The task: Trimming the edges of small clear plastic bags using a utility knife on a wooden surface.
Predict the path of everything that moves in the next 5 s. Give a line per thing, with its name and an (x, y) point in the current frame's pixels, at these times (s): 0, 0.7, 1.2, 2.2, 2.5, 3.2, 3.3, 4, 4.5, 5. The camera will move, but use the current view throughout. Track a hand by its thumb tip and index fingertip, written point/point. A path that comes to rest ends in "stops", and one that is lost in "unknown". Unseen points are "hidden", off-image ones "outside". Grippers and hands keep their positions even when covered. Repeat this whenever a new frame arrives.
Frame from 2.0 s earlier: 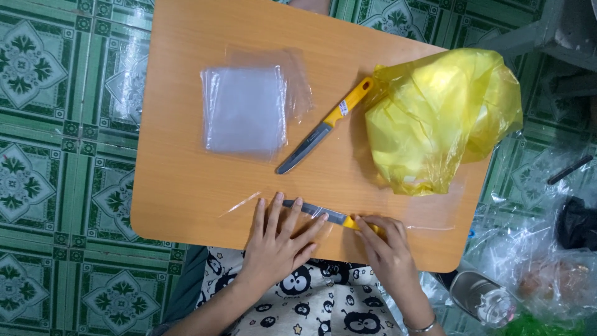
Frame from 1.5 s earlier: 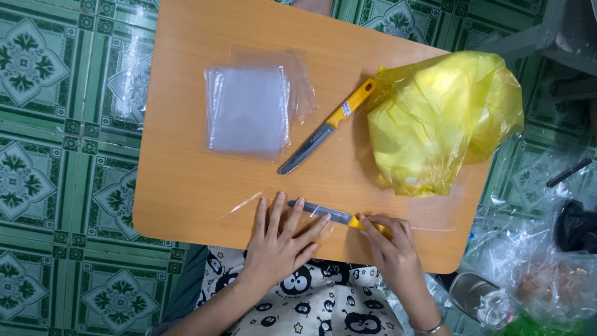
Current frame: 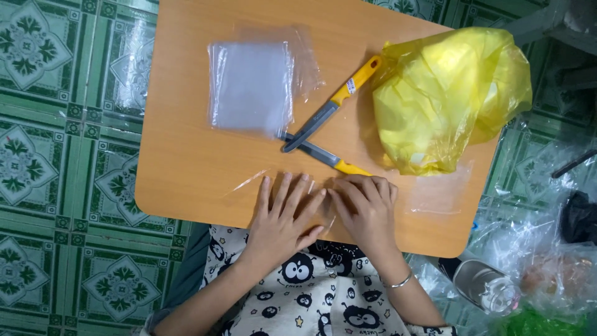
small clear plastic bag: (319, 207) (348, 213) (460, 203) (439, 196) (439, 196) hidden hidden hidden hidden hidden
small clear plastic bag: hidden hidden hidden hidden hidden (256, 94) (257, 92) (278, 132) (298, 183) (303, 202)
left hand: (324, 227)/(329, 194) (263, 213)/(254, 171) (275, 217)/(281, 196) (345, 247)/(360, 213) (293, 227)/(280, 184) (113, 217)/(87, 199) (133, 214)/(109, 190) (225, 146)/(171, 107) (264, 196)/(272, 173) (265, 201)/(278, 187)
right hand: (330, 190)/(334, 182) (343, 224)/(352, 220) (464, 223)/(486, 210) (372, 215)/(374, 204) (360, 212)/(361, 199) (251, 139)/(261, 94) (254, 138)/(264, 94) (264, 176)/(263, 128) (329, 194)/(309, 170) (331, 204)/(323, 195)

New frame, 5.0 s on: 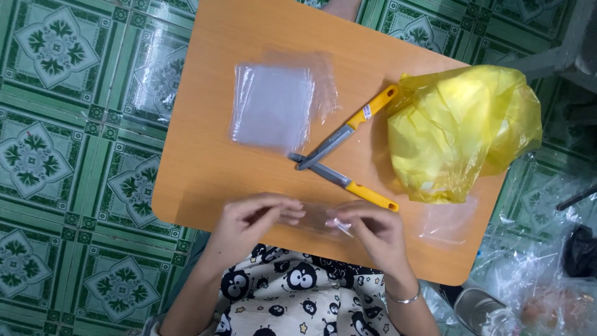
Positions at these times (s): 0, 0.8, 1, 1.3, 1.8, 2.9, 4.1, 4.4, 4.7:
small clear plastic bag: (319, 217) (335, 249) (342, 246) (338, 241) (343, 239) (327, 262) (315, 211) stops
left hand: (282, 213)/(296, 201) (319, 249)/(324, 240) (323, 247)/(327, 239) (323, 243)/(327, 234) (322, 244)/(325, 238) (293, 251)/(296, 247) (321, 230)/(321, 196) (319, 232)/(322, 197) (316, 231)/(323, 197)
right hand: (344, 221)/(338, 212) (350, 264)/(361, 236) (347, 250)/(344, 232) (342, 244)/(340, 234) (345, 246)/(343, 236) (357, 258)/(357, 256) (319, 230)/(333, 191) (316, 235)/(331, 197) (322, 234)/(336, 197)

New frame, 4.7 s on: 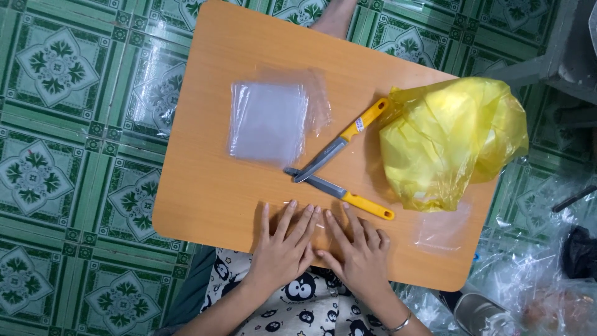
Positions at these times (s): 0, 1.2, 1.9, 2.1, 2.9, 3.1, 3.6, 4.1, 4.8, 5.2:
yellow-handled knife without sticker: (340, 193) (367, 249) (361, 226) (362, 226) (377, 247) (367, 233) (351, 222) (350, 217) (336, 211) (325, 194)
left hand: (312, 246)/(316, 212) (314, 248)/(319, 210) (317, 251)/(333, 221) (319, 251)/(333, 221) (322, 248)/(333, 219) (323, 248)/(334, 219) (317, 246)/(328, 219) (320, 248)/(321, 211) stops
right hand: (317, 249)/(330, 212) (389, 266)/(384, 253) (382, 246)/(376, 226) (383, 246)/(376, 226) (400, 264)/(391, 246) (387, 252)/(381, 235) (371, 240)/(363, 222) (371, 236)/(362, 219) (360, 229)/(349, 210) (342, 213)/(341, 193)

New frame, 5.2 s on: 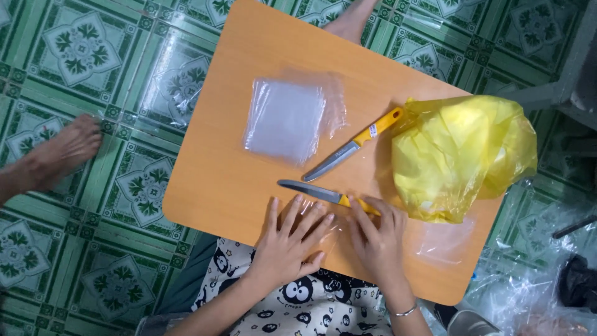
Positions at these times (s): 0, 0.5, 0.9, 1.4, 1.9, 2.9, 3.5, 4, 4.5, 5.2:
small clear plastic bag: (321, 220) (364, 265) (390, 304) (451, 246) (458, 237) stops
small clear plastic bag: hidden hidden hidden (289, 121) (289, 123) (363, 243) (355, 266) (380, 262) (377, 257) (378, 257)
left hand: (325, 252)/(331, 213) (325, 273)/(331, 224) (348, 294)/(368, 287) (308, 176)/(305, 140) (302, 168)/(289, 129) (333, 225)/(343, 196) (318, 285)/(349, 228) (353, 257)/(361, 248) (355, 255)/(358, 246) (355, 251)/(360, 246)
right hand: (350, 217)/(352, 197) (377, 298)/(386, 283) (385, 324)/(407, 291) (465, 250)/(471, 247) (479, 241)/(514, 234) (366, 246)/(365, 233) (394, 281)/(382, 265) (376, 266)/(378, 235) (370, 260)/(372, 254) (365, 258)/(367, 253)

